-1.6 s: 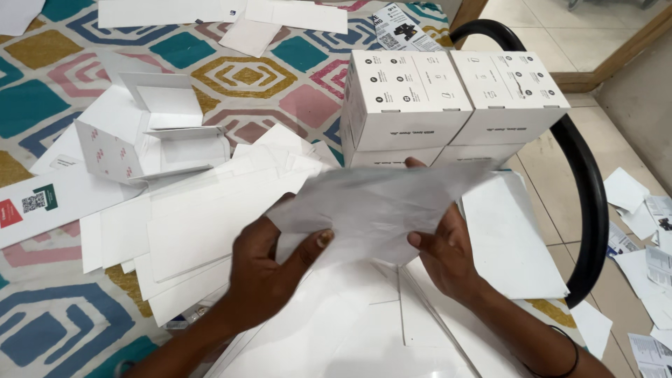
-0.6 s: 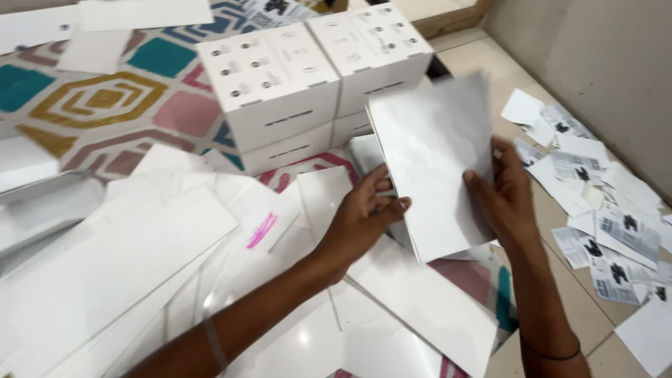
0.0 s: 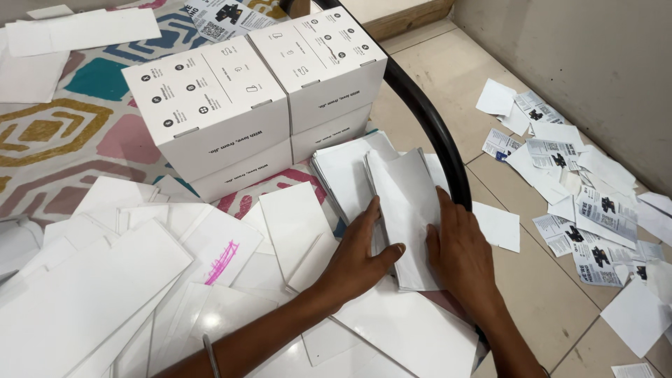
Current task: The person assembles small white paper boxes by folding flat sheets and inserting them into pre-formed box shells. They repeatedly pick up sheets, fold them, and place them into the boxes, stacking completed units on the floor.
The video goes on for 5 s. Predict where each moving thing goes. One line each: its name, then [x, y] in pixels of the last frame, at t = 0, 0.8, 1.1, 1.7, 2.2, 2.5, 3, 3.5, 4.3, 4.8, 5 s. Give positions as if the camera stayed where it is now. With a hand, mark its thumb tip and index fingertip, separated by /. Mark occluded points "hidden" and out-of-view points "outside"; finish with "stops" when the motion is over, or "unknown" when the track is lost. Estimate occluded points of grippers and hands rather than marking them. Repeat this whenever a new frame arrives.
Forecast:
bundle of thin white paper sheets: [407, 218] [382, 221] [365, 223] [370, 227] [378, 221] [370, 222] [352, 249] [373, 220] [354, 217] [346, 216] [345, 216]
pile of white paper leaflets: [344, 173] [335, 179] [335, 189] [329, 177] hidden hidden hidden hidden hidden hidden hidden
left hand: [403, 248]/[375, 199] [379, 221]/[371, 208] [371, 222]/[335, 197] [392, 204]/[343, 184] [353, 185]/[313, 164] [356, 192]/[317, 162] [368, 176]/[367, 145] [376, 160]/[361, 142] [348, 244]/[377, 227] [352, 240]/[369, 219] [354, 256]/[377, 225]
right hand: [430, 230]/[442, 187] [430, 204]/[444, 175] [414, 198]/[415, 158] [393, 196]/[413, 149] [370, 149]/[365, 135] [366, 159]/[346, 144] [405, 244]/[382, 189] [417, 266]/[393, 217] [396, 214]/[410, 172] [389, 231]/[392, 191] [392, 225]/[400, 180]

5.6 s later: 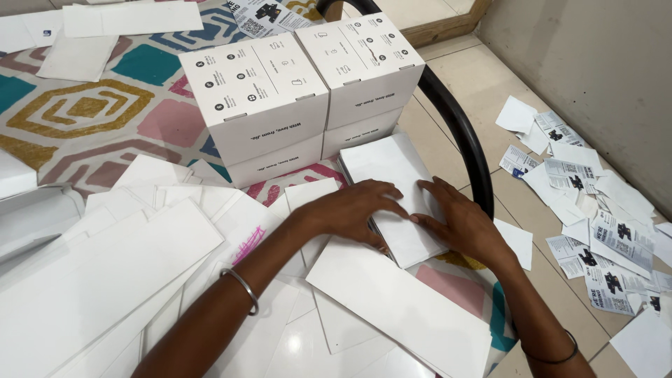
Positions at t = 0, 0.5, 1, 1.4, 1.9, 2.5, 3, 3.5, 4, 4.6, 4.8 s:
bundle of thin white paper sheets: [397, 193] [398, 195] [395, 222] stops
stack of long white cardboard panels: [399, 307] [399, 307] [375, 299] [372, 298] [436, 266] [418, 193] [411, 193] [405, 193] [402, 191] [403, 196] [407, 194]
left hand: [380, 254]/[405, 219] [373, 220]/[378, 191] [374, 221]/[380, 191] [373, 221]/[379, 191] [372, 222]/[379, 170] [380, 216]/[353, 126] [377, 209]/[359, 144] [373, 201]/[347, 139] [364, 184]/[344, 139] [364, 179]/[346, 147] [361, 187]/[349, 156]
right hand: [414, 220]/[424, 184] [411, 238]/[425, 192] [408, 359]/[425, 274] [397, 361]/[420, 274] [463, 325]/[489, 246] [414, 230]/[458, 181] [404, 230]/[446, 186] [401, 230]/[442, 187] [398, 230]/[441, 178] [411, 223]/[441, 184] [408, 233]/[444, 186]

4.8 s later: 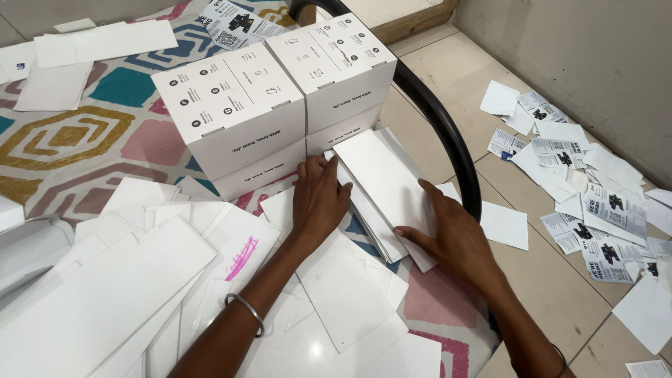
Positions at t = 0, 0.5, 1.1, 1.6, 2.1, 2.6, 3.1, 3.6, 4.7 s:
stack of long white cardboard panels: [388, 194] [388, 197] [398, 202] [398, 201] [397, 197] [397, 197] [394, 197] [391, 196] [366, 221]
bunch of long white cardboard panels: [105, 296] [105, 296] [105, 296] [105, 296] [105, 296] [105, 296] [105, 296] [105, 296] [173, 283]
left hand: [348, 190]/[333, 161] [357, 193]/[336, 159] [365, 197]/[334, 161] [366, 198]/[338, 158] [397, 243]/[371, 163] [401, 263]/[407, 199] [404, 262]/[409, 206] [405, 262]/[411, 206] [149, 329]/[121, 263]
right hand: [397, 232]/[428, 182] [388, 229]/[418, 174] [378, 184]/[397, 131] [374, 194]/[395, 140] [405, 216]/[423, 167] [449, 276]/[424, 222] [446, 266]/[417, 220] [442, 267]/[418, 228] [227, 344]/[184, 298]

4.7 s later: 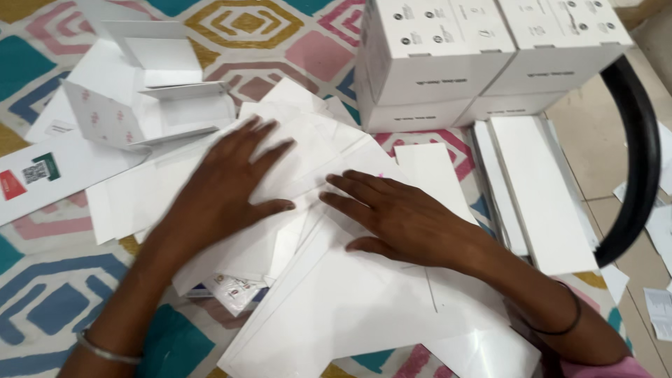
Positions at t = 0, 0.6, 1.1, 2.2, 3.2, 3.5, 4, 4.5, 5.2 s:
bunch of long white cardboard panels: [284, 184] [324, 202] [331, 210] [279, 162] [276, 163] [314, 172] [526, 200] [544, 188] [539, 181]
left hand: [288, 207]/[285, 142] [338, 254]/[338, 198] [322, 249]/[340, 179] [223, 176]/[157, 52] [162, 122]/[165, 107] [234, 127]/[230, 111] [492, 119]/[484, 94] [502, 131]/[482, 138] [508, 137]/[490, 134]
right hand: [350, 249]/[328, 193] [369, 247]/[350, 168] [351, 245]/[329, 161] [343, 255]/[320, 159] [362, 272]/[332, 162] [407, 267]/[379, 186] [555, 301]/[580, 223] [541, 244]/[603, 206] [520, 233]/[577, 193]

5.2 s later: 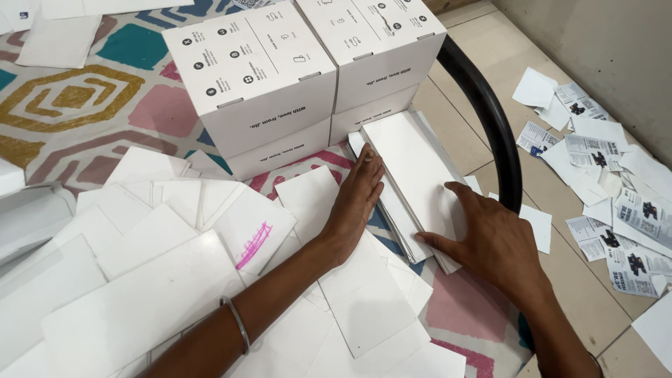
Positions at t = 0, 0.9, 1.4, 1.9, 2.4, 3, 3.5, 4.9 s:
bunch of white cardboard pieces: [142, 302] [142, 302] [179, 299] [271, 325] [281, 309] [314, 255] [164, 294] [177, 346]
left hand: [369, 158]/[366, 149] [296, 264]/[294, 212] [163, 354]/[151, 264] outside/[240, 314] [262, 360]/[260, 280] [150, 344]/[131, 225] [145, 330]/[46, 204] [218, 344]/[189, 252]
right hand: [417, 239]/[454, 183] [390, 245]/[417, 171] [210, 323]/[162, 254] [320, 343]/[252, 275] [329, 326]/[277, 250] [406, 261]/[338, 201] [313, 337]/[252, 261] [305, 360]/[244, 274]

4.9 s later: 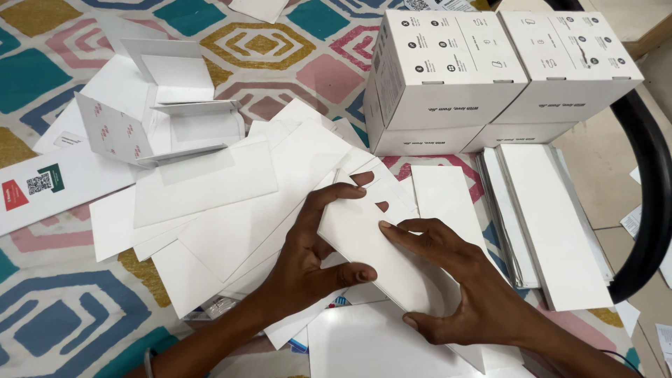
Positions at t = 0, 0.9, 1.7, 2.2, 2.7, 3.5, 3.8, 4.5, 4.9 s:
bunch of white cardboard pieces: [386, 257] [604, 224] [599, 194] [600, 179] [597, 135] stops
white cardboard sheets: [449, 215] [449, 215] [449, 215] [449, 215] [449, 215] [589, 228] [418, 184] [364, 115] [364, 122]
left hand: [374, 276]/[359, 192] [530, 164]/[495, 128] [512, 163]/[492, 156] [521, 177]/[502, 160] [453, 238]/[453, 203] outside/[452, 267] [362, 329]/[397, 189] [299, 114]/outside [312, 73]/outside
right hand: [415, 326]/[384, 230] [569, 260]/[629, 203] [534, 226]/[595, 180] [523, 228]/[575, 187] [482, 262]/[525, 209] outside/[629, 232] [543, 327]/[522, 188] [441, 242]/[420, 116] [420, 255]/[387, 147]

